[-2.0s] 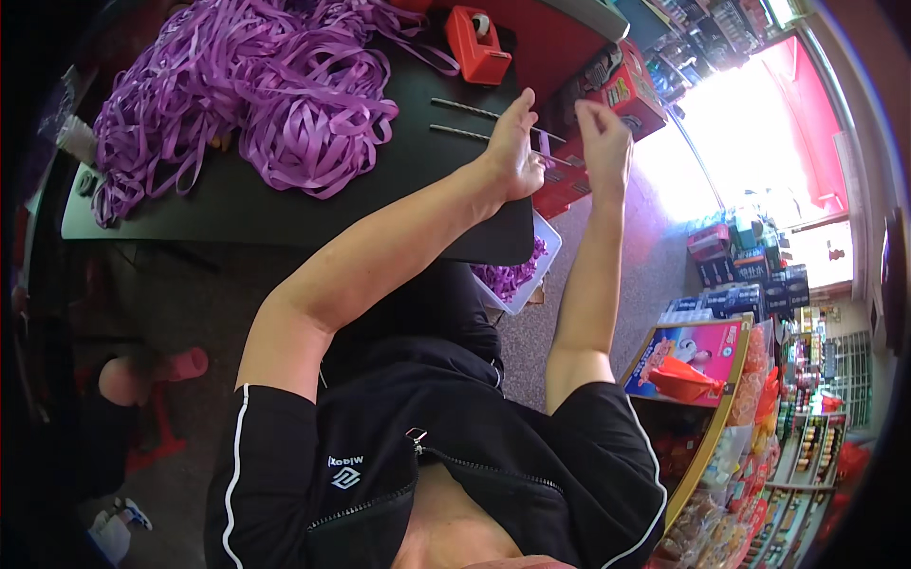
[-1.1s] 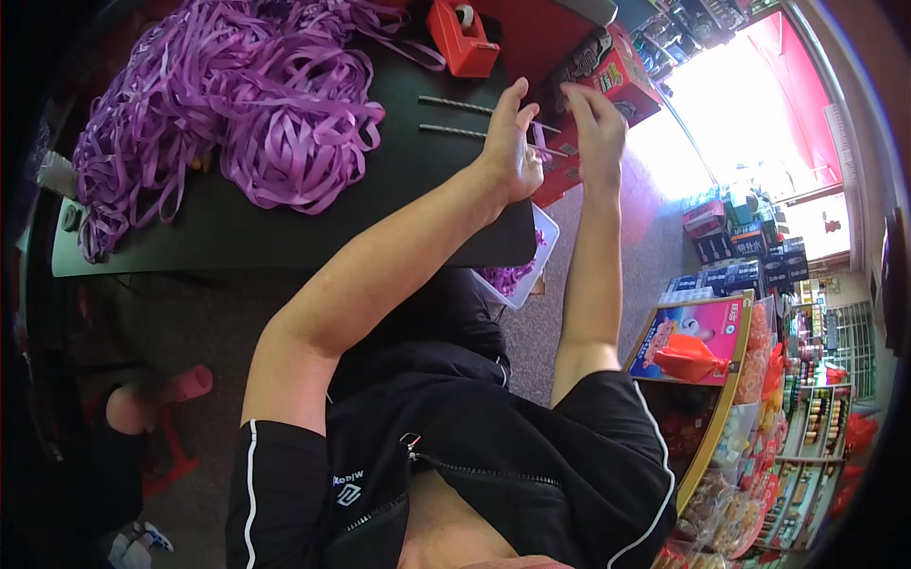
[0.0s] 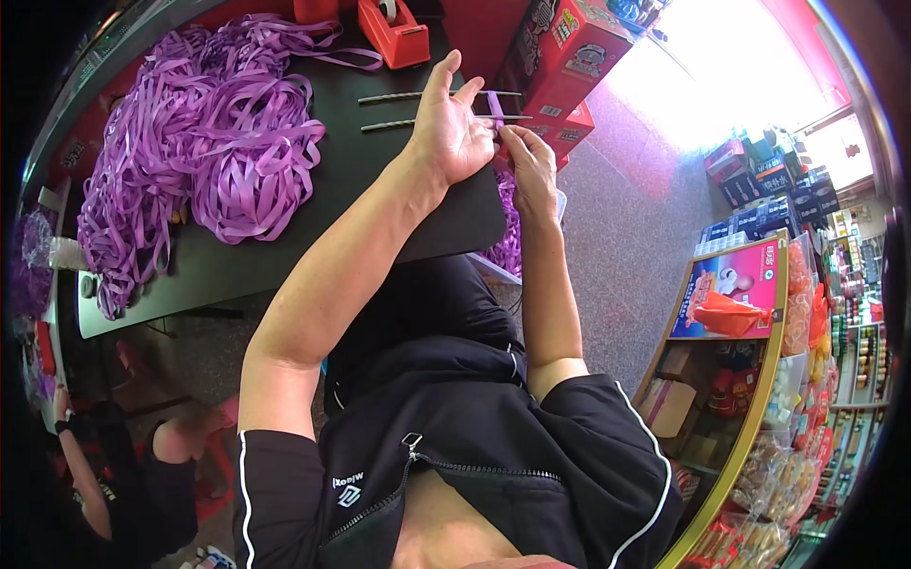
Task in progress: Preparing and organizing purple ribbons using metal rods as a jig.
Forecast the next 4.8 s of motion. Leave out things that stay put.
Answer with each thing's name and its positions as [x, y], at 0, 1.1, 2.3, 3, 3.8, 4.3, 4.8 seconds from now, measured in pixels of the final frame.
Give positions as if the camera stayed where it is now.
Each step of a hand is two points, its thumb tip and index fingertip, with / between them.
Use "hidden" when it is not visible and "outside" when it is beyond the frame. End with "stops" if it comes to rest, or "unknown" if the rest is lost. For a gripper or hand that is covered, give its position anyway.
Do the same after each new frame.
left hand: [451, 55]/[485, 87] [450, 51]/[494, 66] [455, 53]/[492, 63] [448, 54]/[496, 58] [488, 75]/[492, 86] [499, 83]/[500, 80] [504, 81]/[505, 78]
right hand: [505, 129]/[499, 126] [401, 8]/[410, 18] [428, 33]/[432, 47] [427, 32]/[429, 45] [537, 67]/[521, 85] [533, 77]/[515, 89] [537, 86]/[518, 98]

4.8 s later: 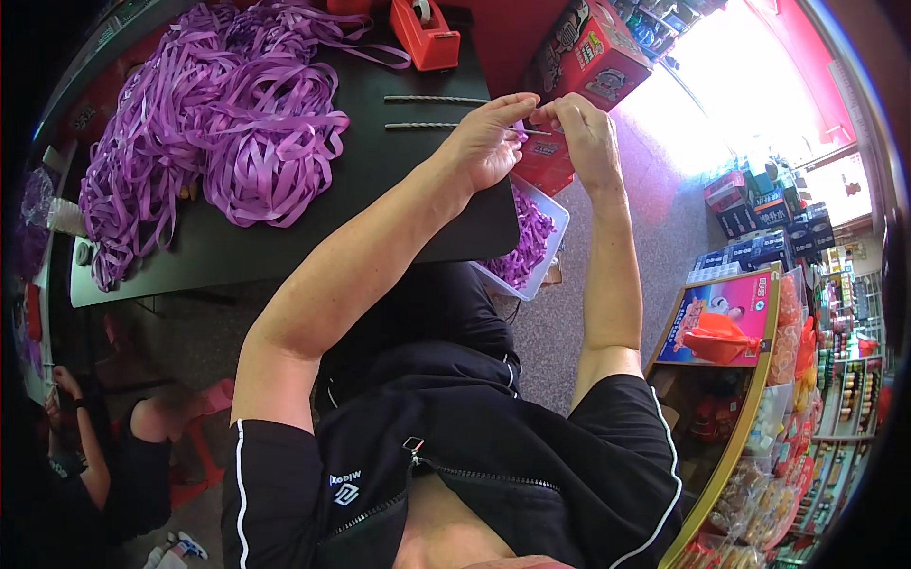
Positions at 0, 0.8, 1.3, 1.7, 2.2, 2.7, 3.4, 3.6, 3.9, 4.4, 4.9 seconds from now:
left hand: [532, 96]/[532, 93] [533, 100]/[534, 99] [527, 97]/[529, 98] [512, 82]/[514, 91] [511, 83]/[510, 91] [507, 80]/[512, 87] [503, 78]/[506, 94] unknown
right hand: [564, 105]/[542, 114] [594, 140]/[574, 139] [545, 130]/[542, 119] [539, 110]/[530, 112] [515, 114]/[518, 123] [509, 122]/[530, 122] [513, 133]/[487, 128] [517, 134]/[497, 130] [523, 132]/[504, 130] [517, 125]/[493, 107] [511, 128]/[490, 117]

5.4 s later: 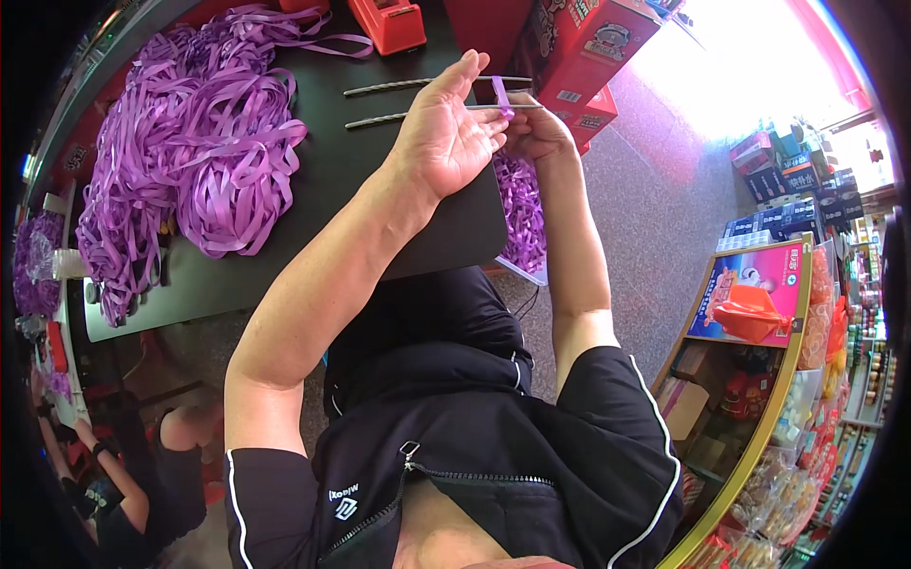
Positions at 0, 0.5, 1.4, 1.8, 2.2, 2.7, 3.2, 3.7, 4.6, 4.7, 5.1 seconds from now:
right hand: [510, 95]/[507, 103] [523, 85]/[516, 100] [528, 97]/[518, 103] [524, 96]/[509, 96] [544, 79]/[535, 101] [526, 78]/[526, 87] [535, 88]/[532, 96] [534, 88]/[530, 95] [514, 104]/[503, 106] [501, 107]/[485, 109] [490, 95]/[486, 92]

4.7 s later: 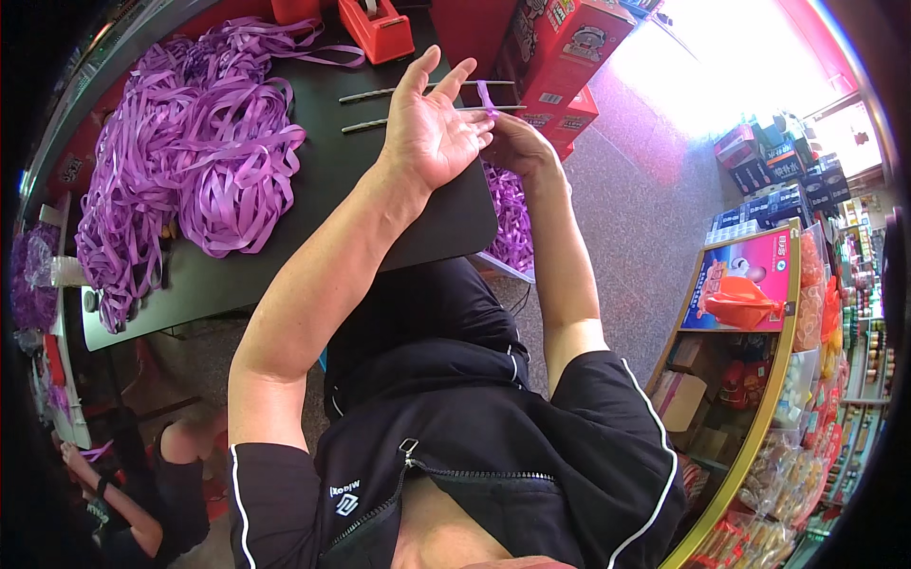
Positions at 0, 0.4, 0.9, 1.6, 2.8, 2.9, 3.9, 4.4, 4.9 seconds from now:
purple ribbon wound into a small bundle: [485, 98] [489, 98] [484, 98] [484, 92] [485, 96] [491, 97] [491, 114] [491, 109] [507, 104]
right hand: [489, 110]/[474, 113] [479, 99]/[474, 96] [510, 117]/[506, 125] [485, 101]/[503, 93] [501, 91]/[505, 97] [492, 92]/[495, 102] [491, 81]/[485, 86] [494, 117]/[489, 131] [525, 95]/[512, 96]

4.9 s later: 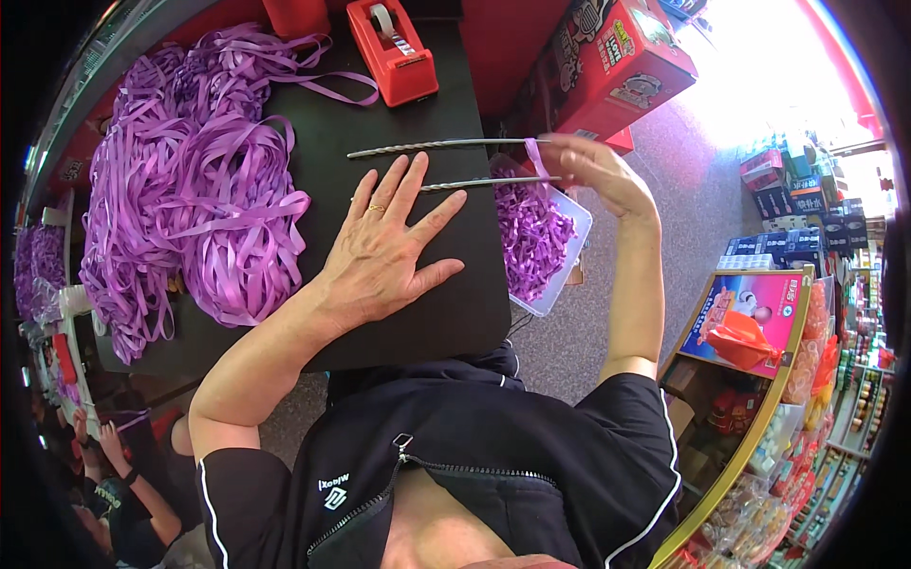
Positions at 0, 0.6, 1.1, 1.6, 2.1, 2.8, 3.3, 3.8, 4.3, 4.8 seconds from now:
purple ribbon wound into a small bundle: [537, 159] [609, 176] hidden hidden hidden hidden hidden hidden hidden hidden
purple ribbon strip: hidden hidden hidden hidden hidden [125, 136] [184, 42] [184, 202] [184, 175] [182, 196]
left hand: [455, 263]/[460, 194] [449, 272]/[470, 204] [337, 373]/[333, 349] [247, 373]/[240, 346] [257, 367]/[247, 336] [202, 312]/[178, 291] [217, 196]/[232, 172] [136, 181]/[155, 159] [129, 164]/[152, 135] [132, 157]/[154, 131]
right hand: [559, 155]/[544, 146] [621, 154]/[617, 144] [590, 171]/[590, 162] [325, 165]/[297, 157] [195, 219]/[197, 205] [107, 90]/[111, 117] outside/[148, 29] [179, 185]/[196, 155] [205, 233]/[218, 190] [197, 209]/[208, 213]

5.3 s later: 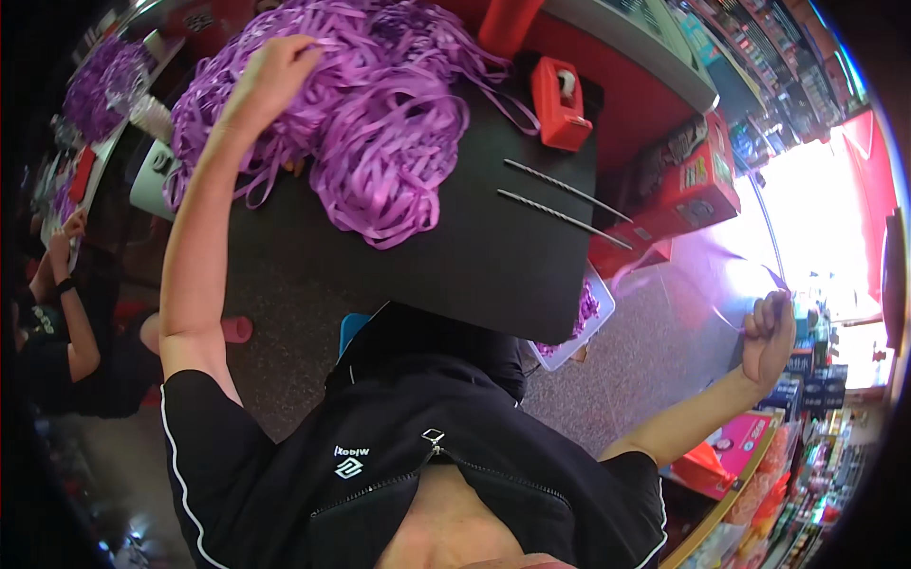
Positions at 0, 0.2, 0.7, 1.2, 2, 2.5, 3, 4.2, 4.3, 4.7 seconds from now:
purple ribbon strip: [726, 270] [664, 335] [646, 245] [649, 218] [623, 208] [606, 218] [595, 222] [562, 241] [561, 240] [586, 253]
left hand: [322, 51]/[320, 43] [319, 63]/[332, 37] [609, 190]/[627, 180] [648, 213]/[649, 209] [616, 192]/[609, 197] [616, 203]/[614, 195] [605, 206]/[602, 200] stops
right hand: [785, 297]/[774, 291] [735, 326]/[727, 319] [664, 259]/[653, 240] [659, 247]/[648, 233] [632, 242]/[624, 238] [604, 231]/[595, 225] [602, 225]/[601, 214] [524, 293]/[523, 289] [522, 294]/[521, 290] [547, 285]/[546, 282]

